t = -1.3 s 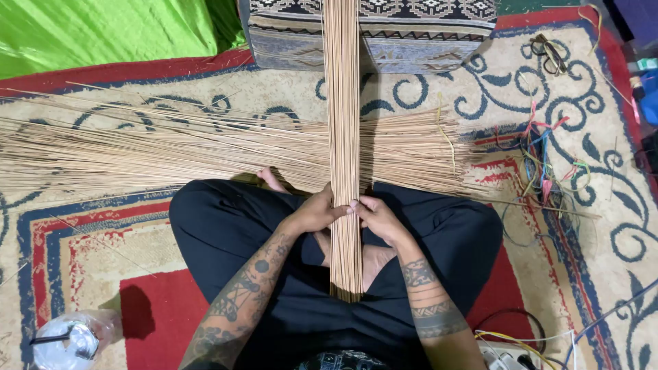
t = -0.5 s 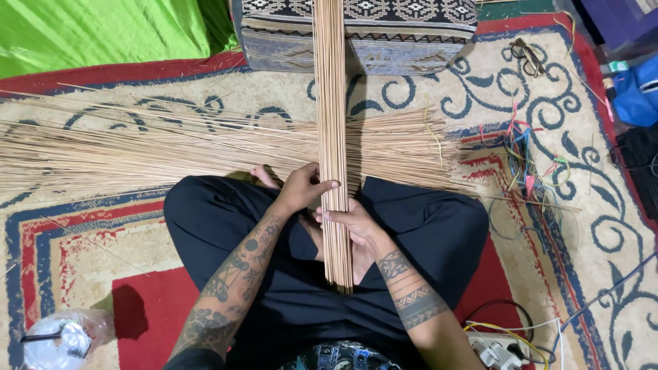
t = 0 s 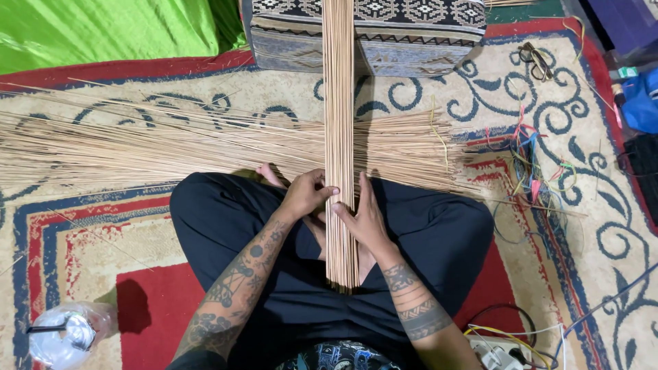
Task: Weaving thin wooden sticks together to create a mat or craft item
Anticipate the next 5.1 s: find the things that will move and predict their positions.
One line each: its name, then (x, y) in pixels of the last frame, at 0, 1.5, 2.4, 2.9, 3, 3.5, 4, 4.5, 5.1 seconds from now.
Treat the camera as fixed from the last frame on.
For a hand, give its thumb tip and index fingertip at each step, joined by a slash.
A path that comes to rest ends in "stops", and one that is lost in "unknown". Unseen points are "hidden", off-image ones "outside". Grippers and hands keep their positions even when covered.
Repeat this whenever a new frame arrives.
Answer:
single thin wooden stick: hidden (468, 50) (515, 202) (373, 287) (371, 287) (419, 194) (436, 180) (354, 176) (324, 167)
left hand: (339, 190)/(335, 178) (349, 210)/(354, 176) (314, 179)/(311, 169) (281, 160)/(290, 151) (281, 160)/(289, 153) (264, 154)/(264, 149) (268, 156)/(268, 147) (280, 155)/(285, 149) (272, 153)/(278, 151)
right hand: (333, 208)/(364, 172) (512, 127)/(503, 139) (362, 179)/(368, 178) (312, 222)/(311, 216) (310, 224)/(309, 217) (382, 181)/(380, 176) (421, 176)/(417, 172) (390, 185)/(381, 180) (402, 178)/(394, 171)

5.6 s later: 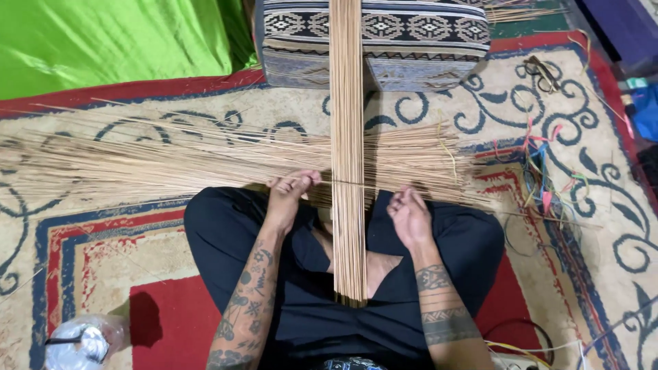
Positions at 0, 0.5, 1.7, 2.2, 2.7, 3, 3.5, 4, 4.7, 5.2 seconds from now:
single thin wooden stick: (324, 180) (316, 139) (254, 149) (297, 168) (266, 175) (281, 176) (287, 177) (329, 175) (354, 175) (377, 180)
left hand: (309, 177)/(311, 170) (359, 140)/(366, 132) (322, 154)/(326, 146) (277, 162)/(279, 159) (225, 172)/(223, 163) (258, 167)/(254, 155) (319, 166)/(290, 169) (291, 166)/(292, 155) (315, 167)/(324, 157) (331, 172)/(337, 163)
right hand: (408, 190)/(402, 188) (392, 167)/(381, 162) (415, 160)/(412, 153) (438, 168)/(435, 163) (493, 182)/(495, 176) (422, 171)/(426, 172) (358, 176)/(355, 169) (403, 172)/(402, 163) (436, 174)/(438, 167) (435, 177)/(436, 174)

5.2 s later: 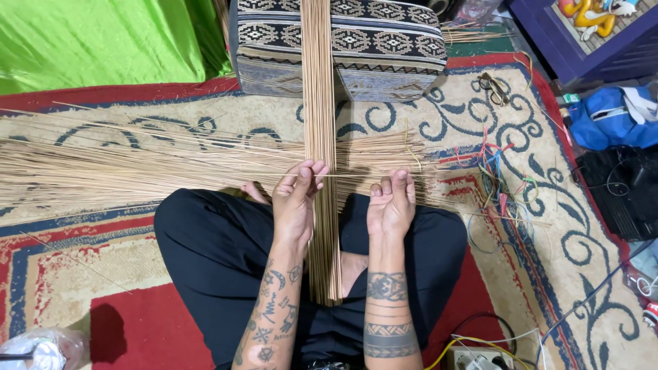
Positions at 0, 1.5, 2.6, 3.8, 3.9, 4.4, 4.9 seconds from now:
single thin wooden stick: (350, 176) (384, 180) (415, 174) (470, 182) (472, 183) (488, 184) (499, 193)
left hand: (306, 168)/(311, 160) (304, 171)/(302, 164) (315, 170)/(312, 164) (308, 174)/(306, 169) (292, 172)/(289, 168) (304, 172)/(303, 170) (305, 172)/(305, 172)
right hand: (402, 173)/(403, 170) (386, 172)/(378, 173) (358, 172)/(354, 164) (354, 176)/(351, 167) (379, 173)/(374, 176) (355, 176)/(356, 164) (347, 179)/(345, 169)

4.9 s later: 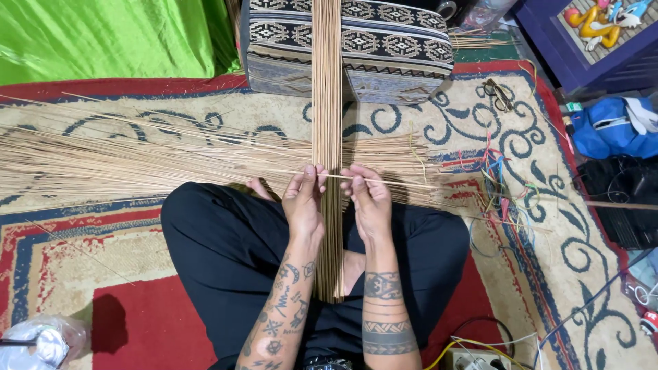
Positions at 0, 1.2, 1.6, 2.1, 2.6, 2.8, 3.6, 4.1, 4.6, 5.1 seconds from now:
aligned bundle of thin wooden sticks: (327, 154) (327, 154) (327, 154) (329, 149) (330, 149) (330, 149) (329, 140) stops
single thin wooden stick: (504, 194) (450, 116) (337, 146) hidden hidden hidden hidden hidden hidden hidden
single thin wooden stick: hidden hidden hidden hidden hidden hidden (309, 139) (350, 149) (351, 167) (379, 179)
left hand: (312, 169)/(312, 168) (261, 174)/(268, 174) (278, 173)/(280, 174) (346, 198)/(318, 176) (348, 195)/(324, 182) (348, 196)/(326, 184) (372, 181)/(371, 164) (387, 160)/(396, 154) (373, 179)/(376, 174) (396, 189)/(405, 191)
right hand: (354, 176)/(352, 167) (394, 179)/(393, 163) (329, 232)/(334, 232) (342, 235)/(343, 235) (360, 189)/(360, 182) (372, 177)/(374, 174) (396, 171)/(396, 167) (443, 188)/(450, 194) (461, 189)/(455, 186) (423, 189)/(413, 187)

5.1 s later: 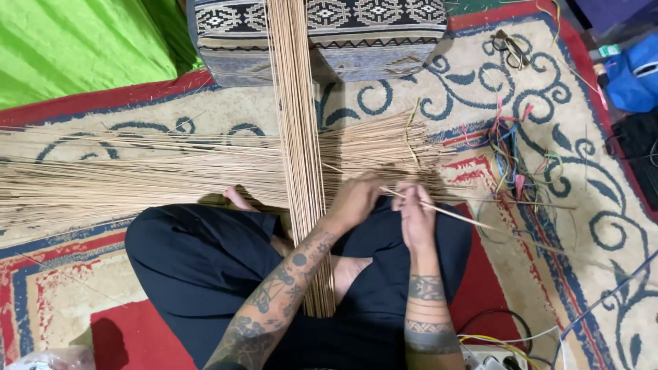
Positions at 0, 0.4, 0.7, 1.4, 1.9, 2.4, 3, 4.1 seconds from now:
single thin wooden stick: (360, 180) (440, 157) (356, 256) (322, 286) (323, 236) (326, 261) (319, 239) (305, 216)
left hand: (379, 191)/(390, 192) (362, 196)/(356, 167) (225, 162)/(244, 146) (154, 152)/(156, 143) (185, 157)/(189, 151) (192, 158)/(197, 151) (193, 159)/(199, 155) (185, 157)/(194, 150)
right hand: (411, 187)/(401, 185) (460, 201)/(442, 187) (338, 238)/(320, 233) (295, 264)/(284, 246) (209, 181)/(199, 171) (213, 190)/(216, 171) (218, 193)/(224, 183) (224, 187)/(224, 183)

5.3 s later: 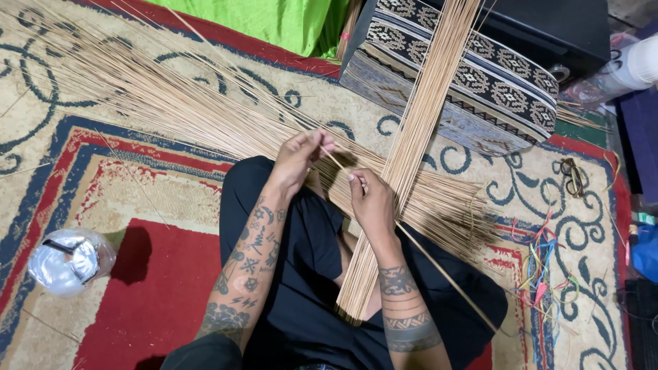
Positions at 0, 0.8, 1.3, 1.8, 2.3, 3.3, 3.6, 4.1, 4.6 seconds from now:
aligned bundle of thin wooden sticks: (405, 161) (405, 161) (405, 161) (405, 161) (405, 161) (403, 178) (400, 180) (393, 179) (393, 179)
single thin wooden stick: (344, 171) (322, 144) (290, 118) (440, 159) (424, 163) (408, 180) hidden hidden hidden
left hand: (319, 134)/(325, 132) (334, 147)/(341, 142) (297, 123)/(297, 121) (310, 134)/(310, 130) (335, 152)/(331, 144) (393, 224)/(378, 213) (388, 248)/(375, 229) (384, 203)/(360, 178) (359, 183)/(341, 173)
right hand: (353, 178)/(352, 175) (351, 178)/(349, 175) (358, 180)/(352, 176) (430, 188)/(423, 185) (381, 218)/(384, 217) (389, 234)/(387, 228) (386, 243)/(379, 240) (404, 218)/(408, 211) (415, 215)/(416, 213)

